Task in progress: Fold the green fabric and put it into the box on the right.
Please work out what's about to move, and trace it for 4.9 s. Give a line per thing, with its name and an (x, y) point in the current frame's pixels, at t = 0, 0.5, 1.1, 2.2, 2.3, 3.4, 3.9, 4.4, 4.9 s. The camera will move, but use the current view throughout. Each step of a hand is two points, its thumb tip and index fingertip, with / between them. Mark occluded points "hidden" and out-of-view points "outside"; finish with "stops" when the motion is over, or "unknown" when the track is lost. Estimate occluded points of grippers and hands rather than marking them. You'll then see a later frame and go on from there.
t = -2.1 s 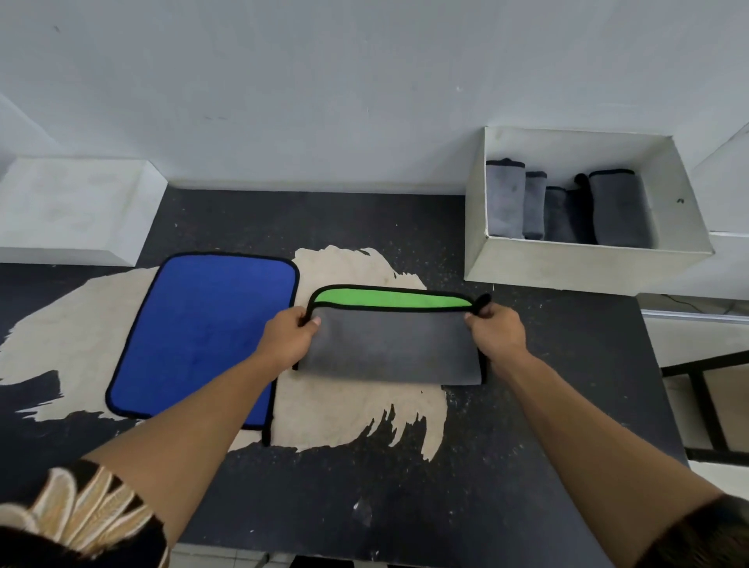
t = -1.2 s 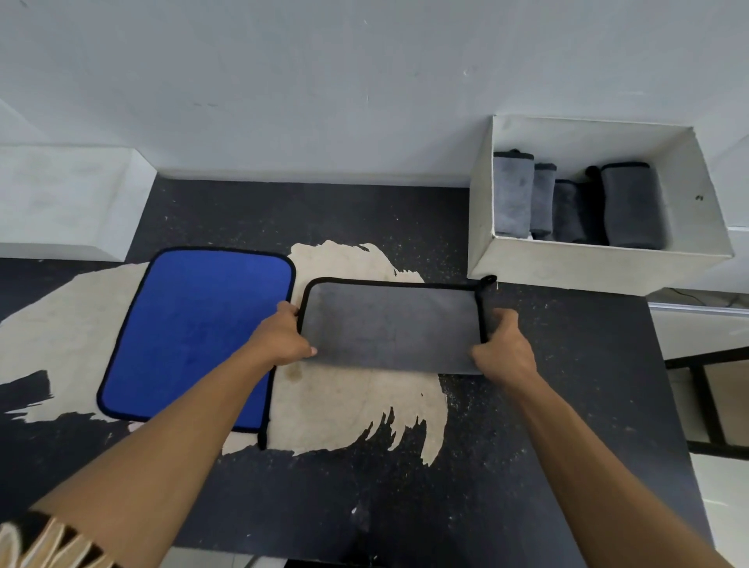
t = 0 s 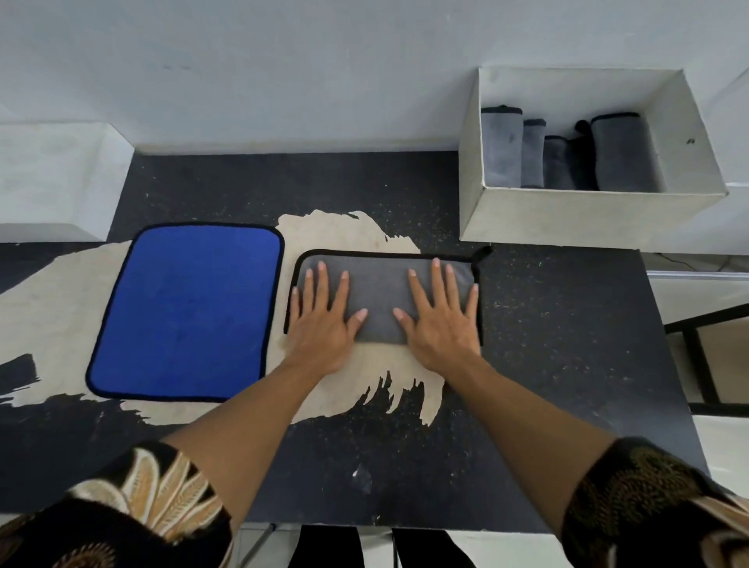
green and grey cloth: (384, 297) (386, 299) (399, 334) (359, 329) (356, 330) (349, 330) stops
left hand: (363, 309)/(341, 269) (306, 314)/(294, 316) (386, 318)/(363, 300) (335, 307)/(325, 323) (327, 307)/(321, 318) (317, 333)/(304, 328) (303, 330)/(298, 332) (302, 332)/(297, 327) (343, 344)/(323, 299)
right hand: (400, 305)/(416, 267) (454, 317)/(481, 322) (486, 349)/(494, 351) (344, 365)/(345, 356) (333, 367)/(333, 356) (328, 368)/(330, 358) (344, 363)/(355, 345) (347, 350)/(350, 310) (349, 354)/(354, 309)

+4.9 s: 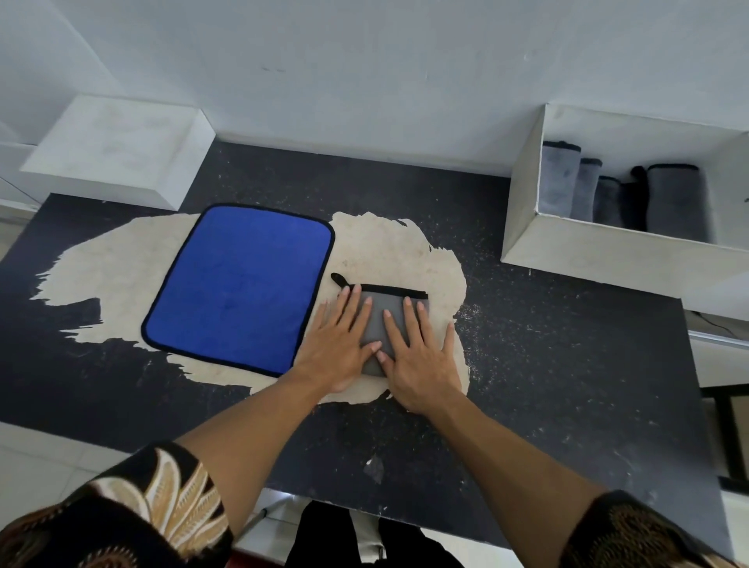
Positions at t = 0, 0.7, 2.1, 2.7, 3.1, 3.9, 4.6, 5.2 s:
green and grey cloth: (383, 329) (396, 340) (427, 359) (399, 348) (399, 348) (400, 346) (424, 292) (566, 237)
left hand: (376, 339)/(364, 294) (367, 338)/(349, 329) (443, 308)/(437, 325) (379, 321)/(369, 326) (380, 317)/(368, 330) (393, 344)/(376, 341) (415, 292)/(410, 294) (530, 242)/(536, 228)
right hand: (381, 349)/(391, 308) (429, 350)/(436, 351) (457, 364)/(464, 351) (398, 406)/(391, 384) (387, 404)/(390, 390) (406, 373)/(427, 346) (416, 319)/(419, 298) (560, 226)/(572, 235)

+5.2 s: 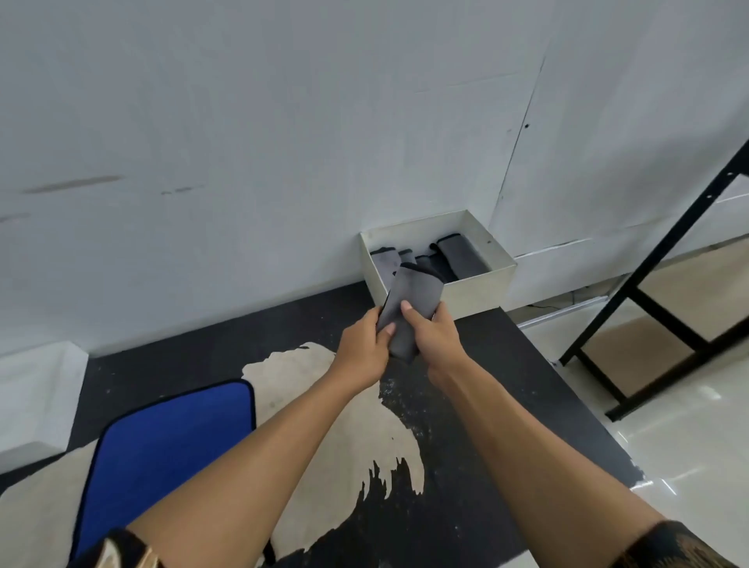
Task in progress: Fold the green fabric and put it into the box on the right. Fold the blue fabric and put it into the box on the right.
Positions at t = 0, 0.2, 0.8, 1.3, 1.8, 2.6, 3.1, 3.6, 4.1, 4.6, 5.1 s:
green and grey cloth: (410, 308) (421, 285) (445, 260) (439, 275) (440, 270) (431, 267) stops
blue and grey cloth: (164, 468) (164, 468) (164, 468) (164, 468) (164, 468) (164, 468) (164, 468) (196, 479) (197, 472) (206, 346) (251, 449)
left hand: (392, 321)/(392, 310) (405, 295)/(399, 302) (433, 275)/(433, 275) (439, 291)/(431, 295) (436, 283)/(434, 292) (405, 271)/(391, 261) (286, 372)/(267, 353) (123, 545)/(80, 551) (86, 533)/(86, 540) (63, 378)/(88, 364) (157, 530)/(147, 522)
right hand: (403, 304)/(413, 304) (415, 283)/(424, 283) (454, 243)/(448, 238) (448, 257)/(444, 247) (445, 253)/(444, 242) (426, 255)/(433, 240) (317, 361)/(330, 331) (236, 490)/(258, 458) (247, 472)/(246, 480) (254, 324)/(254, 314) (310, 462)/(319, 450)

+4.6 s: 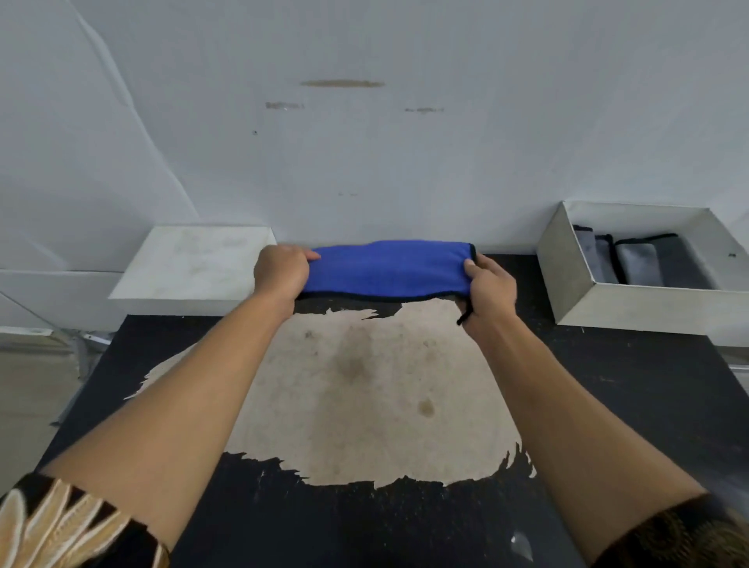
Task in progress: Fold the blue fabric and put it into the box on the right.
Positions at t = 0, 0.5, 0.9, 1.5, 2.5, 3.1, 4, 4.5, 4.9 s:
blue and grey cloth: (386, 269) (388, 375) (387, 375) (388, 373) (389, 385) (392, 387) (388, 377) stops
left hand: (302, 257)/(322, 252) (321, 409)/(311, 398) (371, 381)/(367, 340) (356, 450)/(354, 417) (316, 459)/(326, 465) (322, 381)/(330, 378) (338, 350)/(322, 334) (359, 357)/(351, 329) (333, 386)/(313, 356)
right hand: (465, 264)/(466, 253) (462, 412)/(470, 404) (385, 370)/(389, 336) (410, 447)/(423, 409) (468, 450)/(462, 449) (470, 380)/(472, 383) (455, 334)/(459, 323) (408, 352)/(422, 319) (423, 376)/(438, 343)

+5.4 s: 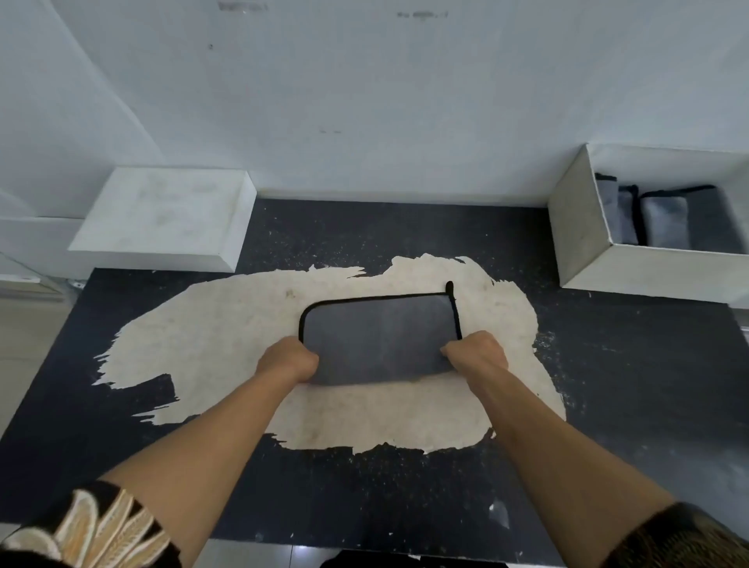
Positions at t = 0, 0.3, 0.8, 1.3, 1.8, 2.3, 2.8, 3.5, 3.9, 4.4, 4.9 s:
blue and grey cloth: (379, 340) (392, 346) (384, 342) (345, 341) (344, 342) (341, 342) (344, 343) (375, 352) (358, 352) (342, 342) (339, 345)
left hand: (306, 361)/(301, 365) (419, 309)/(400, 323) (405, 298)/(396, 297) (314, 320)/(310, 321) (312, 320)/(312, 319) (340, 345)/(337, 308) (336, 372)/(330, 332) (405, 324)/(383, 294) (370, 295)/(349, 300) (312, 318)/(315, 324) (306, 328)/(306, 332)
right hand: (450, 351)/(459, 357) (453, 342)/(453, 335) (411, 335)/(414, 325) (319, 370)/(320, 367) (321, 379)/(311, 366) (344, 350)/(348, 312) (362, 348)/(384, 339) (399, 354)/(407, 341) (373, 359)/(376, 341) (349, 395)/(341, 383) (330, 394)/(341, 391)

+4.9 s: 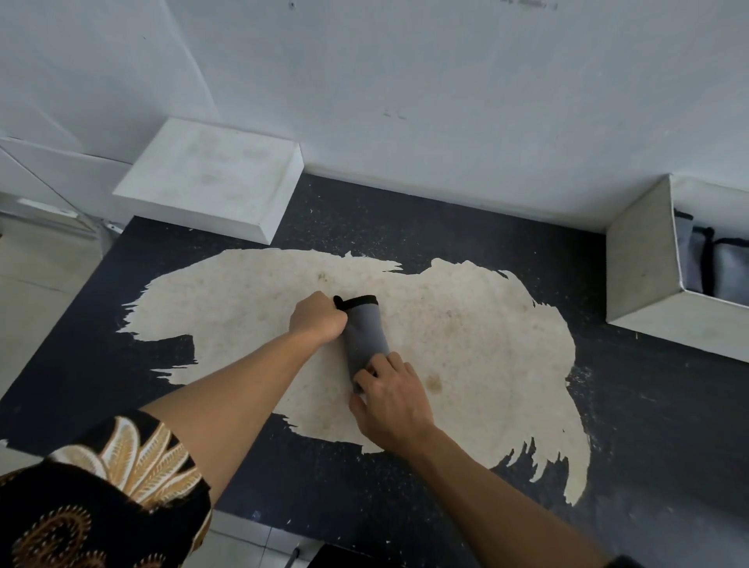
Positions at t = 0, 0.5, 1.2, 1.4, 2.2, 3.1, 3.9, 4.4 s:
blue and grey cloth: (365, 340) (367, 340) (366, 343) (362, 345) (418, 301) outside (704, 279) (713, 278)
left hand: (334, 316)/(333, 319) (360, 348)/(361, 321) (361, 348)/(349, 303) (358, 350)/(334, 307) (410, 293)/(402, 303) outside (695, 294)/(682, 294) (699, 285)/(697, 286)
right hand: (351, 389)/(360, 387) (357, 387)/(362, 389) (367, 371)/(390, 346) (372, 326)/(393, 317) (421, 293)/(423, 281) outside (718, 269)/(720, 256) (721, 261)/(737, 246)

